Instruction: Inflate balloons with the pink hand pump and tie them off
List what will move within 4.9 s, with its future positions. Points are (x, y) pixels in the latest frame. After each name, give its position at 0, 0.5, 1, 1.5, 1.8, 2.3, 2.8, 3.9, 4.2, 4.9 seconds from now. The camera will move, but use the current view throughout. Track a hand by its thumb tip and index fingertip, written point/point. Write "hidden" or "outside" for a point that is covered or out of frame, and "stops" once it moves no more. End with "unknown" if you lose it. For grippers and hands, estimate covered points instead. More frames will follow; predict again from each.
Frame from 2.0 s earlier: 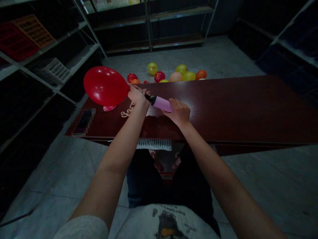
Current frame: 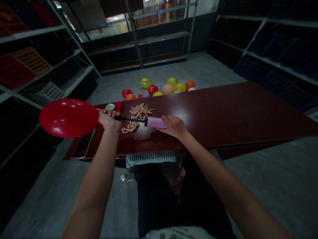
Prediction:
plain red balloon: (69, 118) (67, 102) (104, 94) (76, 115) (63, 121) (108, 87) (93, 104) (111, 80) (106, 89) (47, 113)
pink hand pump: (154, 122) (160, 117) (161, 114) (154, 122) (154, 122) (163, 114) (157, 118) (164, 112) (161, 113) (153, 121)
left hand: (98, 108)/(105, 112) (94, 90)/(107, 99) (129, 91)/(138, 100) (104, 106)/(111, 112) (93, 107)/(100, 112) (131, 87)/(140, 98) (122, 98)/(126, 105) (136, 86)/(141, 94) (134, 90)/(138, 95) (84, 100)/(91, 106)
right hand: (157, 127)/(163, 120) (162, 122)/(167, 116) (161, 120)/(167, 115) (157, 126)/(163, 120) (158, 126)/(163, 120) (165, 119)/(166, 114) (160, 122)/(162, 118) (165, 117)/(170, 112) (162, 119)/(167, 113) (158, 126)/(161, 118)

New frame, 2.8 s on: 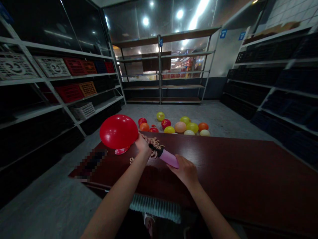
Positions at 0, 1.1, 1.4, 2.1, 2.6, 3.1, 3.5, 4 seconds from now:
plain red balloon: (119, 131) (139, 117) (133, 122) (87, 132) (130, 115) (106, 123) (86, 130) (106, 108)
pink hand pump: (167, 157) (176, 153) (173, 153) (163, 160) (173, 153) (167, 155) (163, 160) (171, 154)
left hand: (141, 131)/(143, 138) (155, 124)/(159, 131) (153, 127)/(156, 132) (114, 127)/(117, 133) (149, 119)/(153, 128) unknown
right hand: (170, 162)/(173, 158) (175, 158)/(181, 154) (172, 159)/(179, 154) (167, 166)/(172, 158) (173, 159)/(179, 154) (169, 162)/(174, 155) (166, 167)/(171, 158) (171, 161)/(176, 155)

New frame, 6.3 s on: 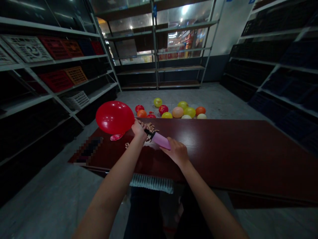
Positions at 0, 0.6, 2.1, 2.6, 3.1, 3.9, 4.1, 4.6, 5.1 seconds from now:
plain red balloon: (115, 118) (69, 116) (67, 118) (119, 104) (111, 115) (80, 123) (101, 115) (113, 111) (77, 124)
left hand: (138, 118)/(140, 122) (105, 114)/(109, 120) (105, 114)/(109, 121) (143, 110)/(147, 118) (136, 116)/(138, 122) (111, 117)/(116, 123) (129, 113)/(133, 121) (141, 112)/(143, 120) (110, 117)/(113, 125)

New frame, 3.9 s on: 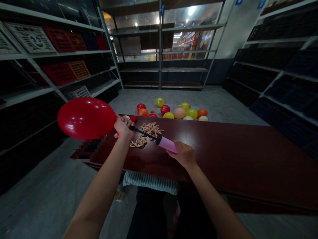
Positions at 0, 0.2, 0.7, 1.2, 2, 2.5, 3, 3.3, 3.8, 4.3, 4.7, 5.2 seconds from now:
plain red balloon: (87, 118) (109, 111) (121, 107) (84, 119) (123, 105) (105, 110) (71, 111) (91, 105) (125, 103) (88, 114) (71, 104) (120, 98)
pink hand pump: (166, 143) (168, 141) (169, 138) (163, 144) (171, 138) (166, 141) (164, 143) (168, 140) (172, 137) (166, 143) (168, 142) (171, 138)
left hand: (119, 114)/(123, 121) (137, 111)/(141, 120) (149, 111)/(151, 119) (117, 114)/(120, 122) (149, 111)/(151, 119) (138, 113)/(141, 122) (111, 112)/(116, 119) (122, 104)/(128, 114) (151, 109)/(154, 118) (123, 112)/(128, 120) (115, 103)/(122, 115) (152, 109)/(155, 118)

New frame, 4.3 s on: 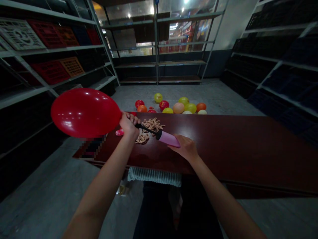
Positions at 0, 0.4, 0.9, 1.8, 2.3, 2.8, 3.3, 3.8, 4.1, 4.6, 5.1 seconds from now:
plain red balloon: (86, 113) (68, 103) (118, 94) (66, 114) (113, 103) (113, 104) (75, 115) (106, 99) (122, 93) (87, 109) (77, 103)
pink hand pump: (167, 138) (169, 137) (172, 132) (165, 139) (171, 134) (168, 134) (164, 138) (171, 133) (173, 132) (167, 137) (170, 135)
left hand: (123, 109)/(128, 117) (113, 100)/(122, 112) (152, 105)/(155, 114) (109, 108)/(115, 117) (141, 105)/(145, 115) (142, 109)/(145, 115) (112, 111)/(116, 116) (136, 102)/(141, 109) (153, 106)/(156, 112) (123, 109)/(126, 115) (116, 101)/(123, 110)
right hand: (169, 144)/(173, 136) (170, 142)/(175, 135) (172, 139)/(176, 133) (168, 145)/(172, 137) (171, 140)/(176, 133) (168, 141)/(173, 134) (168, 144)/(173, 136) (172, 139)/(176, 133) (172, 138)/(177, 132) (169, 143)/(173, 135) (172, 141)/(176, 134)

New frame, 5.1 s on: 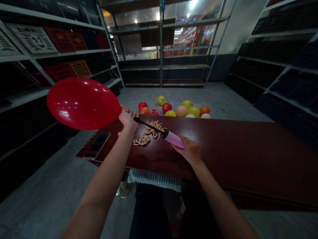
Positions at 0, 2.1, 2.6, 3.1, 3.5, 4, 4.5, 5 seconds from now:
plain red balloon: (83, 104) (82, 106) (90, 108) (96, 109) (102, 111) (91, 114) (90, 117) (95, 114)
pink hand pump: (172, 138) (169, 128) (179, 134) (186, 135) (173, 131) (181, 137) (184, 138) (167, 133)
left hand: (121, 103)/(127, 112) (132, 103)/(134, 111) unknown
right hand: (174, 144)/(178, 137) (176, 136)/(176, 122) (187, 142)/(186, 131) (191, 144)/(191, 136) (179, 139)/(181, 129) (188, 142)/(188, 133) (189, 145)/(190, 138) (172, 142)/(175, 133)

